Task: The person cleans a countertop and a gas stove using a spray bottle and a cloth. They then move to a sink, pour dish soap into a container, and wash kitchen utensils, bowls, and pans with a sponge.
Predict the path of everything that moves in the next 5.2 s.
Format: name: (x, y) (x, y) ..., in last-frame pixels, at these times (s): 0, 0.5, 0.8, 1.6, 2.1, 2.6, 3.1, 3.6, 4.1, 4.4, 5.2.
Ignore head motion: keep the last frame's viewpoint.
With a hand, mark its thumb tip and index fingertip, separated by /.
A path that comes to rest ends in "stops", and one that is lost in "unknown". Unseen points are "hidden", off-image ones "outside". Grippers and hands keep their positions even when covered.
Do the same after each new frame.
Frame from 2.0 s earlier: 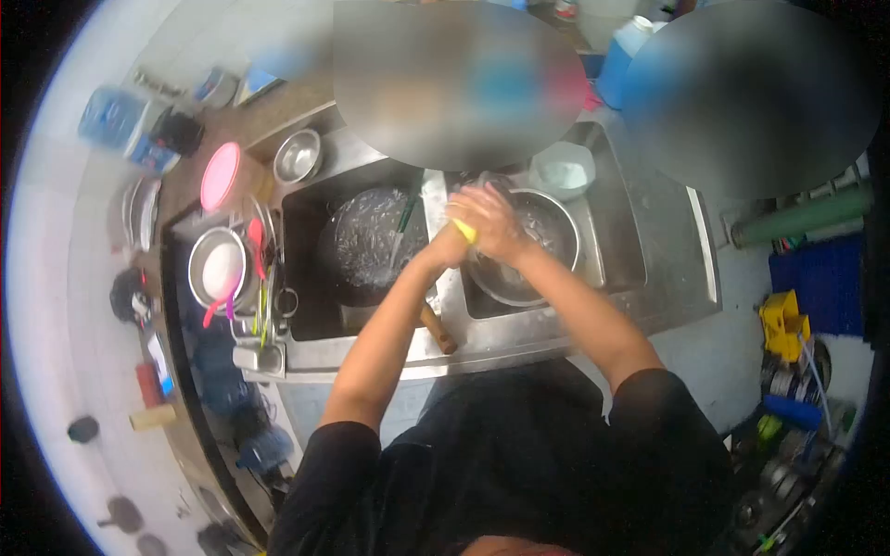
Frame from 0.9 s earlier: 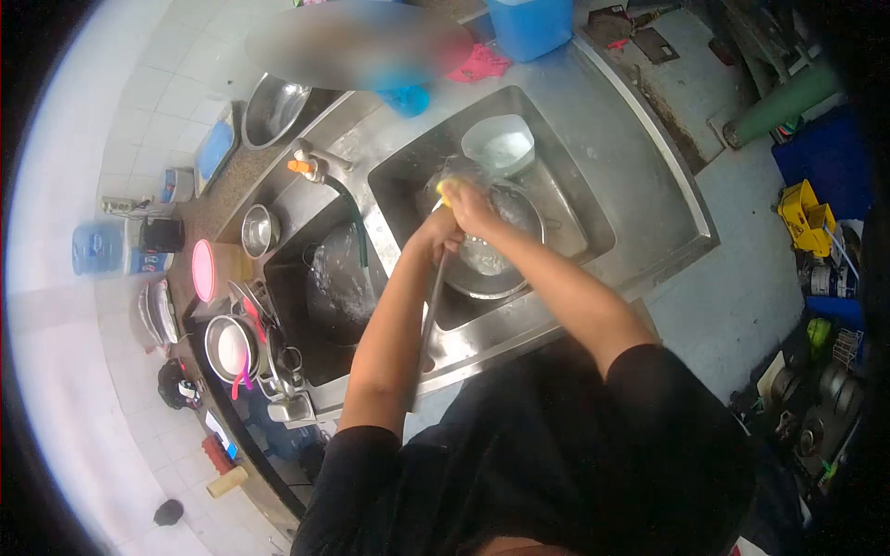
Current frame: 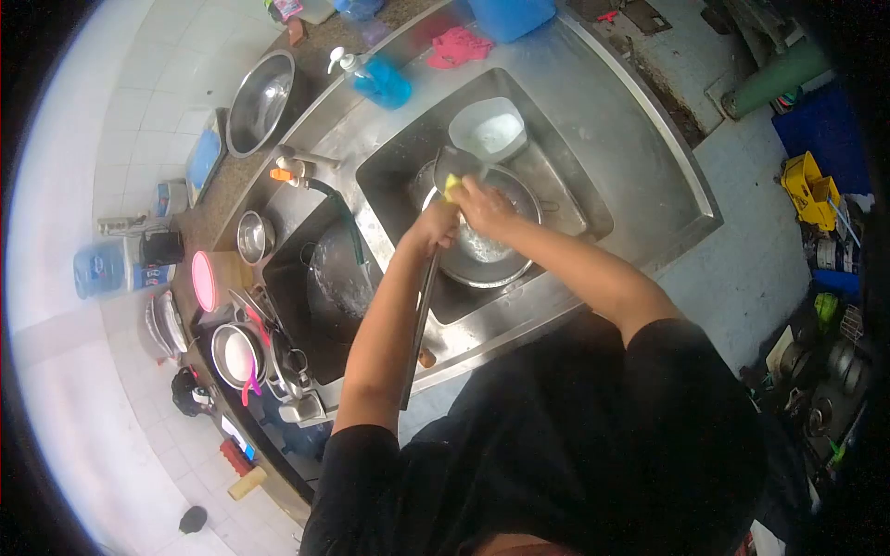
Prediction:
yellow sponge: (453, 186) (420, 142) (420, 176) (576, 217) (502, 129) (494, 137) (486, 145) (499, 208) (532, 154) (445, 248) (374, 219)
long-handled metal spatula: (432, 267) (432, 200) (410, 189) (476, 205) (537, 214) (573, 214) stops
black wok with wooden handle: (341, 281) (341, 281) (341, 281) (341, 281) (341, 281) (341, 281) (330, 311) (321, 368) (326, 363) (416, 277) (414, 268)
left hand: (459, 205)/(457, 216) (386, 131)/(417, 144) (323, 174)/(354, 183) (415, 195)/(432, 195) (492, 230)/(493, 226) (397, 321)/(382, 334) (364, 345)/(364, 351) (302, 417)/(306, 429) (315, 478)/(317, 479) (390, 409)/(386, 388) (401, 383)/(389, 356)
right hand: (462, 204)/(458, 194) (409, 151)/(426, 146) (406, 182)/(420, 176) (553, 227)/(562, 210) (483, 135)/(486, 119) (498, 150)/(499, 147) (468, 142)/(469, 142) (482, 197)/(482, 193) (535, 153)/(526, 149) (449, 253)/(438, 226) (375, 224)/(370, 213)

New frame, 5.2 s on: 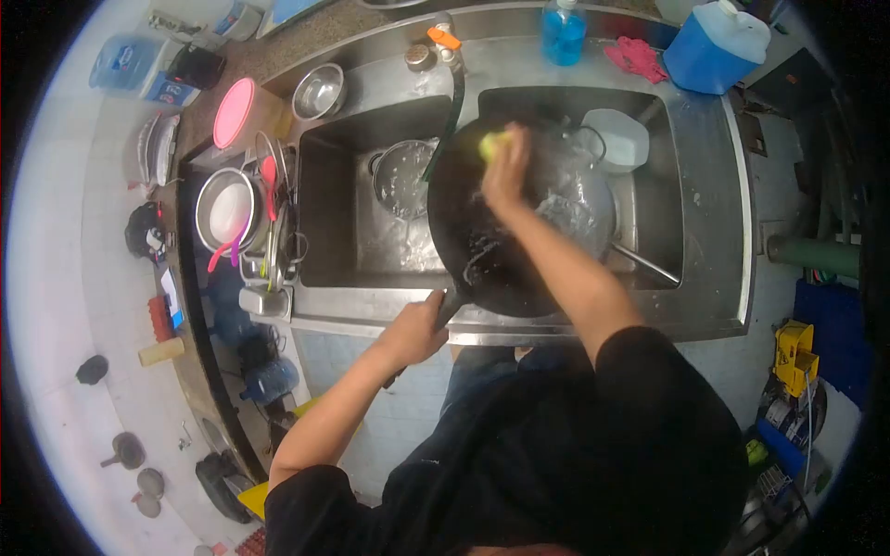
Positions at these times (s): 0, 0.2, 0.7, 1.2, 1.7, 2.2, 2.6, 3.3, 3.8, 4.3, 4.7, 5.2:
yellow sponge: (494, 146) (479, 241) (473, 200) (570, 243) (615, 198) (673, 167) (562, 132) (485, 138) (546, 181) (596, 224) (627, 254) (632, 233)
black wok with wooden handle: (519, 217) (520, 217) (523, 216) (522, 216) (531, 214) (589, 192) (539, 196) (475, 199) (483, 190) (509, 196) (579, 197) (539, 227)
left hand: (443, 331)/(441, 295) (443, 329)/(441, 296) (454, 330)/(453, 294) (450, 328)/(452, 295) (441, 319)/(440, 301) (473, 326)/(494, 291) (481, 341)/(484, 309) (443, 341)/(449, 318) (448, 333)/(460, 312) (474, 353)/(473, 329) (493, 353)/(497, 324) (428, 299)/(440, 277)
right hand: (491, 151)/(494, 138) (491, 251)/(477, 233) (474, 214)/(474, 183) (562, 262)/(564, 245) (614, 209)/(618, 190) (658, 163)/(662, 157) (546, 150)/(550, 133) (472, 159)/(469, 144) (507, 245)/(495, 239) (546, 138)/(530, 138) (643, 207)/(618, 194) (627, 244)/(623, 230)

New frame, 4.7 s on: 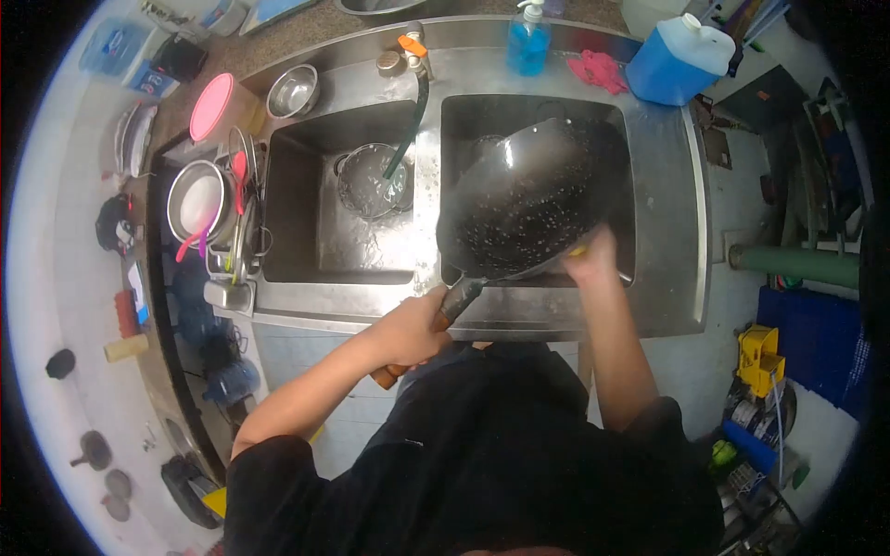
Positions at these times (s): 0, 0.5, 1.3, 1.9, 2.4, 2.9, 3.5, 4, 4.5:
yellow sponge: (577, 252) (585, 235) (584, 195) (582, 162) (361, 127) (539, 145) (538, 185) (561, 149) (574, 129)
black wok with wooden handle: (531, 199) (493, 226) (501, 199) (513, 206) stops
small metal mesh strainer: hidden hidden hidden (373, 185) (417, 96) (512, 169) (535, 164) (528, 178) (529, 172)
left hand: (444, 339)/(448, 312) (383, 287)/(395, 267) (378, 217)/(382, 214) (377, 187)/(383, 189) (386, 156)/(388, 147) (509, 195)/(511, 196) (532, 184)/(545, 214) (526, 187)/(529, 216) (470, 101)/(460, 100)
right hand: (593, 208)/(570, 195) (579, 245)/(575, 232) (569, 159)/(569, 156) (585, 155)/(577, 150) (374, 142)/(354, 128) (549, 154)/(541, 143) (538, 190)/(543, 179) (528, 197)/(529, 195) (557, 114)/(557, 105)

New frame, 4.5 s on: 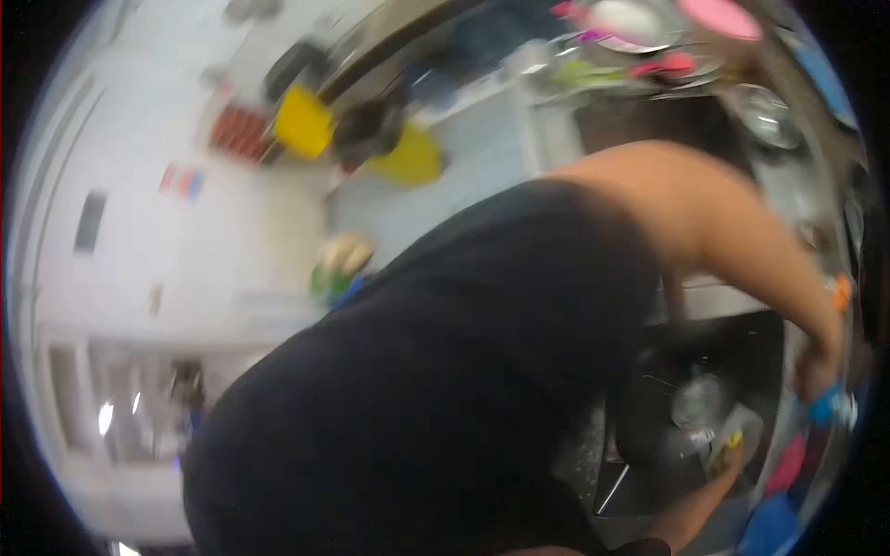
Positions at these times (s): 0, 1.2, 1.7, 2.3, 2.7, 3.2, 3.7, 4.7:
yellow sponge: (733, 443) (712, 428) (712, 437) (689, 457) (784, 391) hidden hidden (680, 456)
small scorched metal pot: hidden (686, 203) (670, 169) (754, 169) (807, 387) (729, 458) (712, 474) (741, 416)
left hand: (782, 370)/(782, 354) (661, 198)/(652, 209) (677, 185)/(664, 178) (699, 196)/(692, 187) (782, 383)/(771, 349) (732, 453)/(732, 414) (724, 465)/(724, 431) (774, 350)/(762, 365)
right hand: (749, 426)/(756, 424) (726, 438)/(733, 422) (722, 443)/(729, 433) (698, 457)/(708, 454) (769, 408)/(782, 401) (757, 431)/(749, 414) (715, 404)/(709, 395) (724, 473)/(716, 451)

